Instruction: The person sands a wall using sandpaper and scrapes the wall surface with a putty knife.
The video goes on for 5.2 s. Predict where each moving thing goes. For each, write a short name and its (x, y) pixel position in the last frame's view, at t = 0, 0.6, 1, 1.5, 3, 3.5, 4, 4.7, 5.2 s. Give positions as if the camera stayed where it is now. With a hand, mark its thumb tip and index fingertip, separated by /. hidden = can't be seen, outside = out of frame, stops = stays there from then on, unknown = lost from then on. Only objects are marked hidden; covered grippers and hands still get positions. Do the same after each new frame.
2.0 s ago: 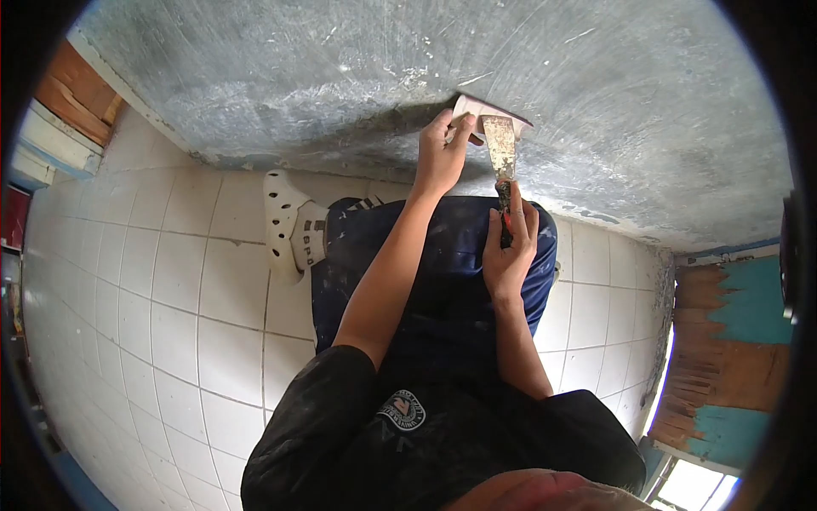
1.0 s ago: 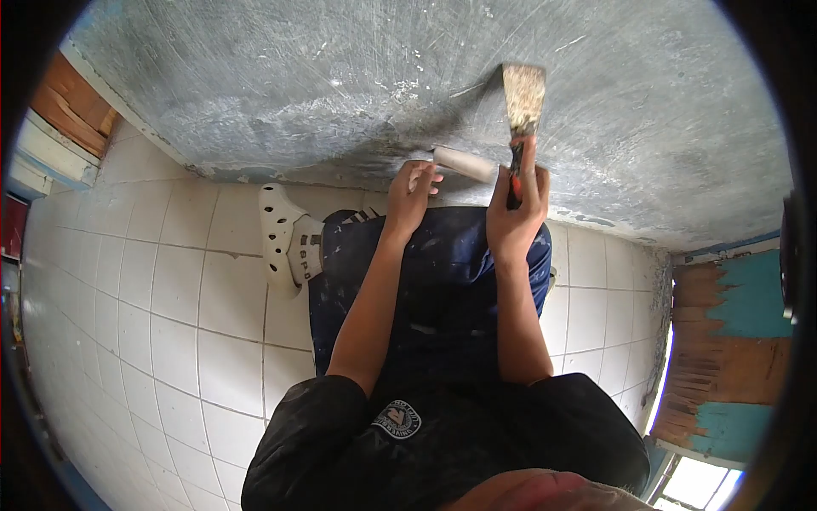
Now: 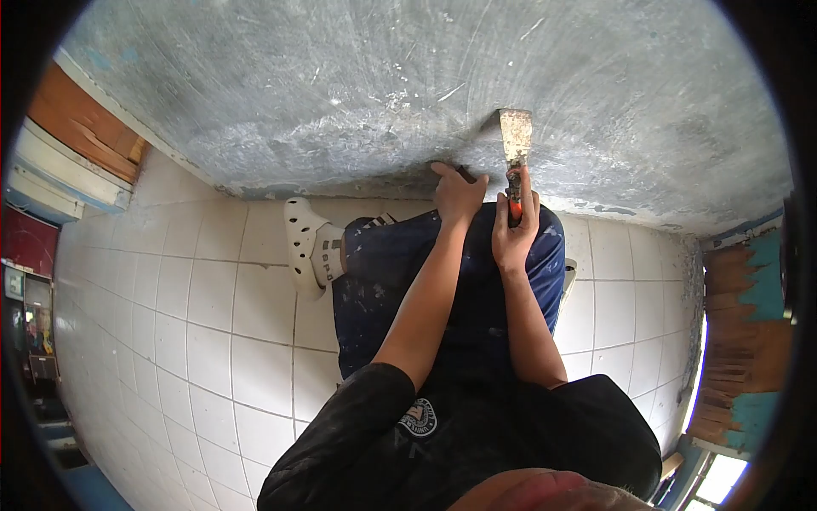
putty knife with orange and black handle: (516, 162) (516, 178) (504, 164) (499, 164) (538, 86) (524, 95) (525, 97) (529, 99) (533, 79)
folded sheet of sandpaper: (463, 174) (474, 116) (499, 113) (497, 116) (441, 176) (434, 176) stops
left hand: (479, 175)/(431, 164) (446, 109)/(442, 119) (477, 98)/(467, 110) (474, 124)/(476, 132) (412, 169)/(413, 171) stops
right hand: (504, 197)/(526, 167) (508, 208)/(528, 182) (497, 203)/(514, 172) (493, 203)/(510, 169) (526, 141)/(546, 96) (517, 140)/(538, 96) (522, 142)/(541, 102) (522, 141)/(541, 103) (522, 132)/(542, 94)

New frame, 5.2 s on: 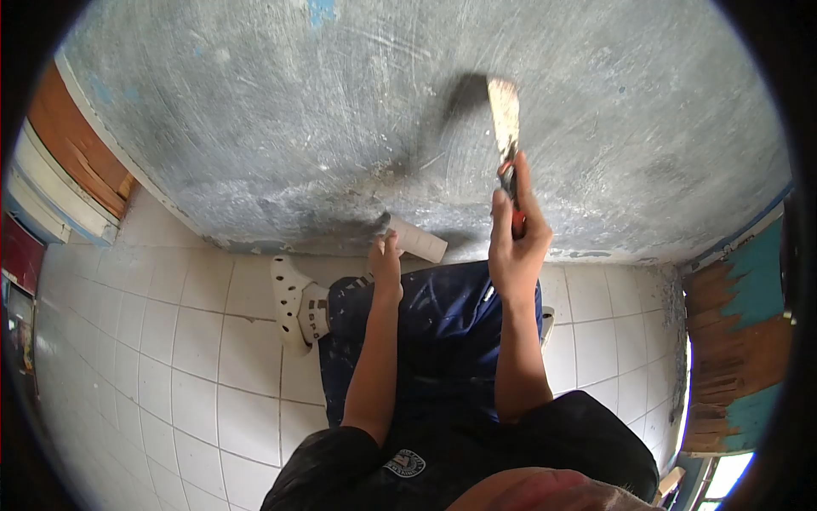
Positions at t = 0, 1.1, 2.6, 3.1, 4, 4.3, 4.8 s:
putty knife with orange and black handle: (508, 149) (464, 199) (459, 198) stops
folded sheet of sandpaper: (415, 239) (347, 139) hidden (259, 157) (224, 48) (283, 182) outside
left hand: (392, 233)/(394, 229) (361, 150)/(338, 134) outside (342, 137)/(263, 138) (339, 34)/(236, 28) (366, 170)/(295, 162) (440, 39)/outside
right hand: (497, 201)/(515, 163) (458, 218)/(474, 189) (454, 220)/(472, 188) stops

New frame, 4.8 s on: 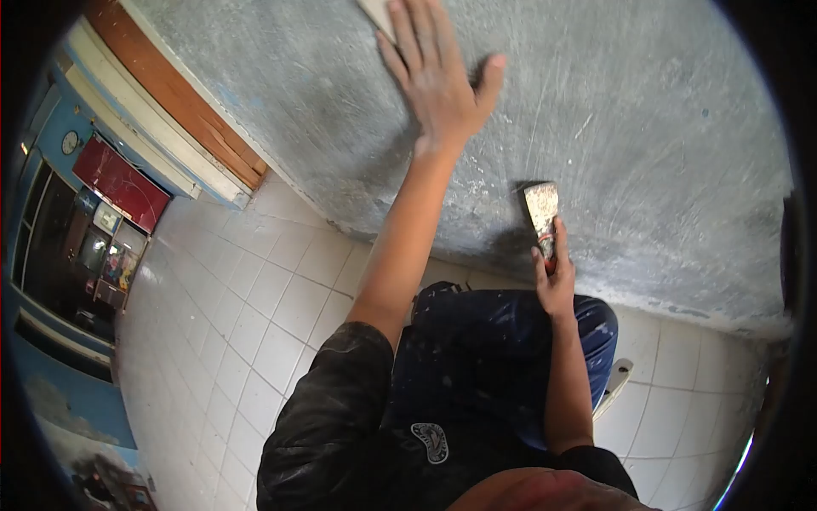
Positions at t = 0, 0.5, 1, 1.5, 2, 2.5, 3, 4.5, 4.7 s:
putty knife with orange and black handle: (545, 229) (545, 227) (540, 229) (489, 260) (493, 251) (488, 248) (470, 242) (507, 277) (511, 272)
folded sheet of sandpaper: (383, 13) (386, 220) (395, 221) (402, 222) (400, 220) (400, 220) (403, 220) (449, 202) (390, 207)
left hand: (497, 68)/(417, 17) (400, 205)/(385, 224) (423, 208)/(388, 218) (442, 209)/(403, 214) (453, 211)/(410, 214) (455, 211)/(410, 214) (460, 213)/(418, 214) (492, 241)/(463, 204) (415, 185)/(373, 194)
right hand: (538, 251)/(559, 217) (537, 253)/(557, 219) (530, 249)/(553, 216) (499, 276)/(498, 244) (497, 268)/(502, 245) (493, 265)/(497, 240) (478, 261)/(483, 231) (511, 289)/(520, 276) (514, 286)/(522, 277)

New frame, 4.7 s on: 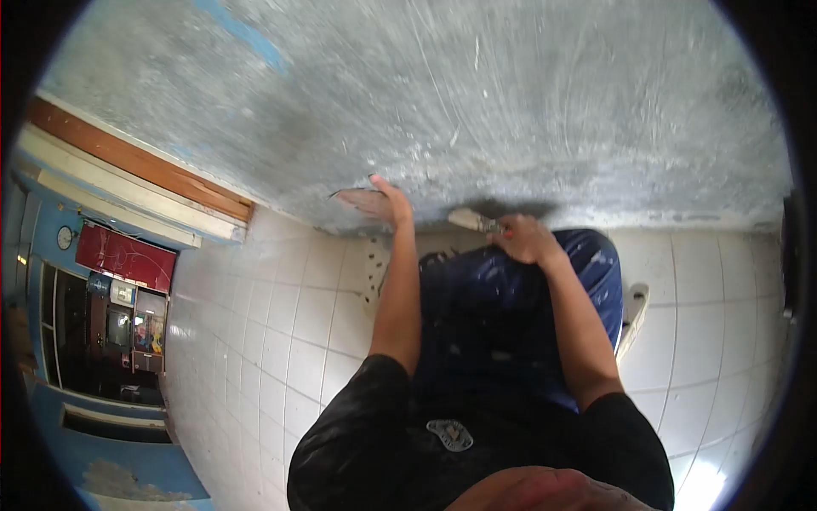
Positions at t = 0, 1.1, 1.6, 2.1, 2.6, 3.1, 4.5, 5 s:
folded sheet of sandpaper: (352, 198) (291, 203) (187, 132) (286, 177) (360, 213) hidden (368, 178) hidden
left hand: (366, 170)/(335, 191) (275, 181)/(284, 201) (227, 100)/(184, 114) (266, 66)/(200, 78) (384, 187)/(359, 208) outside (424, 186)/(387, 173) (427, 186)/(380, 171)

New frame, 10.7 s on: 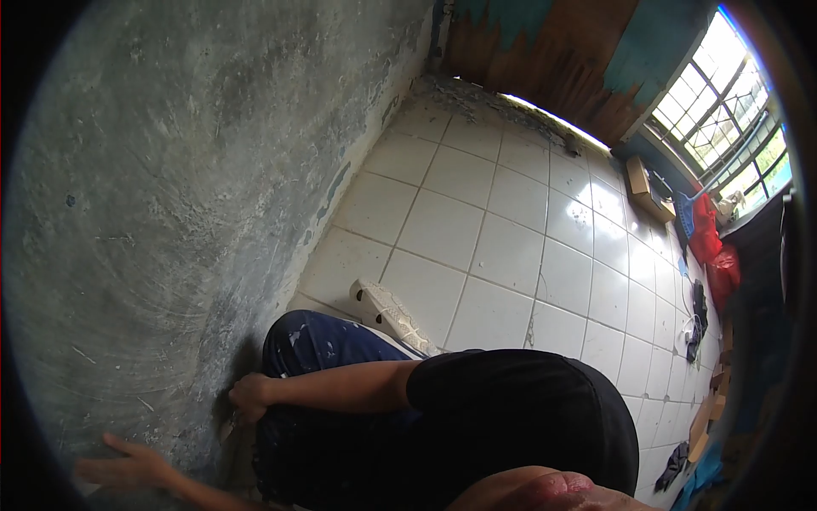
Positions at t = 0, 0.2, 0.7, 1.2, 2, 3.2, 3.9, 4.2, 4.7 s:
folded sheet of sandpaper: (89, 479) (96, 477) (112, 472) (134, 457) (143, 454) (106, 471) (103, 469) (154, 455) (124, 464)

